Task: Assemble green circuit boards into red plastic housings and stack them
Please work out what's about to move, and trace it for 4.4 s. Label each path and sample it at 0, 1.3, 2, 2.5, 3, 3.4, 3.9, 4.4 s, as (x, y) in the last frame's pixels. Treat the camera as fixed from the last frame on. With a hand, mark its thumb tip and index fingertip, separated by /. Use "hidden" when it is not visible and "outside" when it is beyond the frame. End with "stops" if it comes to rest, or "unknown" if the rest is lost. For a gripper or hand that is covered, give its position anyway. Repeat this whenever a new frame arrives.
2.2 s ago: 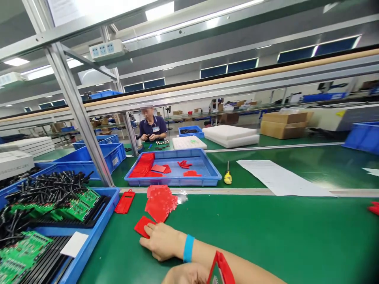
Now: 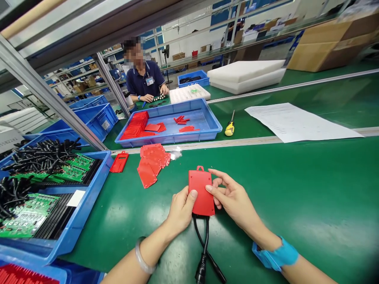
red housing with circuit board and cables: (201, 192) (204, 191) (200, 202) (196, 199) (197, 202) (195, 203) (197, 206) (194, 205)
flat red cover plate: (201, 192) (205, 190) (199, 202) (195, 201) (196, 205) (195, 205) (196, 208) (194, 210)
right hand: (208, 185)/(208, 170) (208, 183)/(204, 182) (198, 211)/(194, 191) (201, 200)/(199, 193) (206, 200)/(207, 205) (207, 205)/(201, 200) (207, 200)/(206, 205) (203, 206)/(206, 206)

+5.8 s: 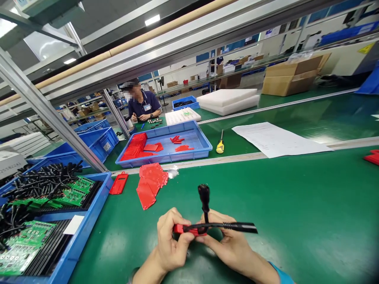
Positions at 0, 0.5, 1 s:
red housing with circuit board and cables: (189, 230) (192, 212) (190, 218)
flat red cover plate: (189, 232) (192, 211) (190, 217)
left hand: (191, 236)/(188, 229) (202, 238)/(192, 209) (184, 204)/(184, 203)
right hand: (197, 233)/(199, 235) (203, 213)/(189, 201) (198, 215)/(187, 208)

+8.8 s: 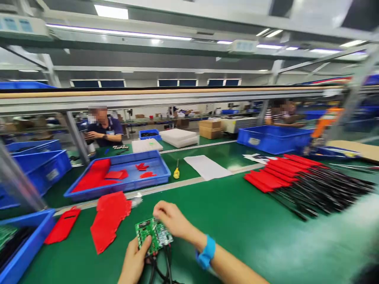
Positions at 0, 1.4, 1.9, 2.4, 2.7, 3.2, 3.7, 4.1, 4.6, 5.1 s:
green circuit board with black cables: (162, 233) (156, 223) (155, 223) (166, 200) (160, 204) (161, 203) (151, 219) (142, 234) (142, 237) (146, 241)
green circuit board with black cables: (146, 237) (140, 233) (142, 235) (59, 271) (51, 279) stops
red housing shell with slot: (63, 226) (63, 226) (63, 226) (63, 226) (66, 218) (80, 209) (134, 231) (135, 236) (135, 237) (142, 240)
right hand: (155, 211)/(153, 215) (156, 208)/(160, 230) (161, 213)/(150, 233) (168, 215)/(164, 211) (171, 212)/(161, 210) (171, 208)/(162, 213) (159, 235)/(154, 215) (149, 253)/(145, 231) (151, 241)/(148, 238) (150, 238)/(152, 266)

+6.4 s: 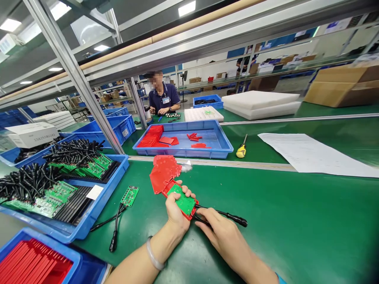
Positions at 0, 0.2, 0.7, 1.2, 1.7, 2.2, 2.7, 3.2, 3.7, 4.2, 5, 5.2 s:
green circuit board with black cables: (182, 200) (183, 200) (183, 201) (183, 202) (182, 203) (181, 203) (184, 203) (185, 203) (182, 202) (194, 207) (197, 191) (196, 190)
red housing shell with slot: (181, 200) (181, 199) (182, 200) (181, 201) (181, 201) (180, 202) (184, 200) (186, 201) (183, 199) (193, 204) (197, 190) (196, 189)
left hand: (181, 194)/(180, 185) (183, 195)/(181, 185) (182, 194)/(182, 185) (181, 196)/(180, 188) (181, 198)/(180, 185) (181, 200)/(180, 186) (183, 196)/(183, 185) (185, 198)/(186, 187) (180, 196)/(181, 185) (196, 200)/(205, 188) (203, 198)/(203, 196) (202, 198)/(202, 195)
right hand: (199, 219)/(194, 217) (200, 218)/(197, 220) (200, 220)/(194, 219) (200, 220)/(198, 228) (197, 219)/(198, 228) (197, 220)/(196, 229) (201, 223)/(199, 226) (205, 214)/(202, 220) (201, 210)/(200, 223) (198, 216)/(195, 212) (202, 211)/(198, 197) (203, 208)/(198, 197)

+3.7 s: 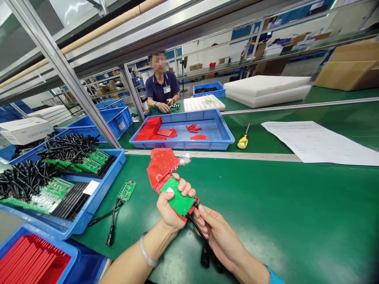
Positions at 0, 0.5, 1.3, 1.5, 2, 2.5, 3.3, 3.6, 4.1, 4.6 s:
green circuit board with black cables: (178, 197) (191, 202) (195, 185) (193, 185) (199, 185) (196, 185) (190, 183) (192, 212) (192, 199) (198, 190)
red housing shell with slot: (176, 196) (190, 200) (194, 185) (193, 184) (199, 183) (195, 185) (189, 183) (194, 211) (195, 198) (198, 190)
flat red cover plate: hidden hidden hidden hidden hidden hidden (154, 178) (154, 178) (159, 166) (220, 177)
left hand: (175, 192)/(177, 180) (193, 195)/(202, 182) (200, 193)/(200, 190) (199, 192)/(199, 189) (206, 198)/(202, 189) (205, 199)/(202, 190) (199, 194)/(198, 186) (184, 233)/(200, 218) (191, 215)/(204, 204) (201, 195)/(203, 187)
right hand: (198, 205)/(197, 218) (194, 211)/(192, 207) (199, 206)/(196, 191) (200, 203)/(196, 191) (202, 196)/(203, 195) (201, 196)/(198, 196) (200, 190)/(194, 188) (162, 183)/(164, 181) (172, 165)/(171, 168) (228, 179)/(233, 162)

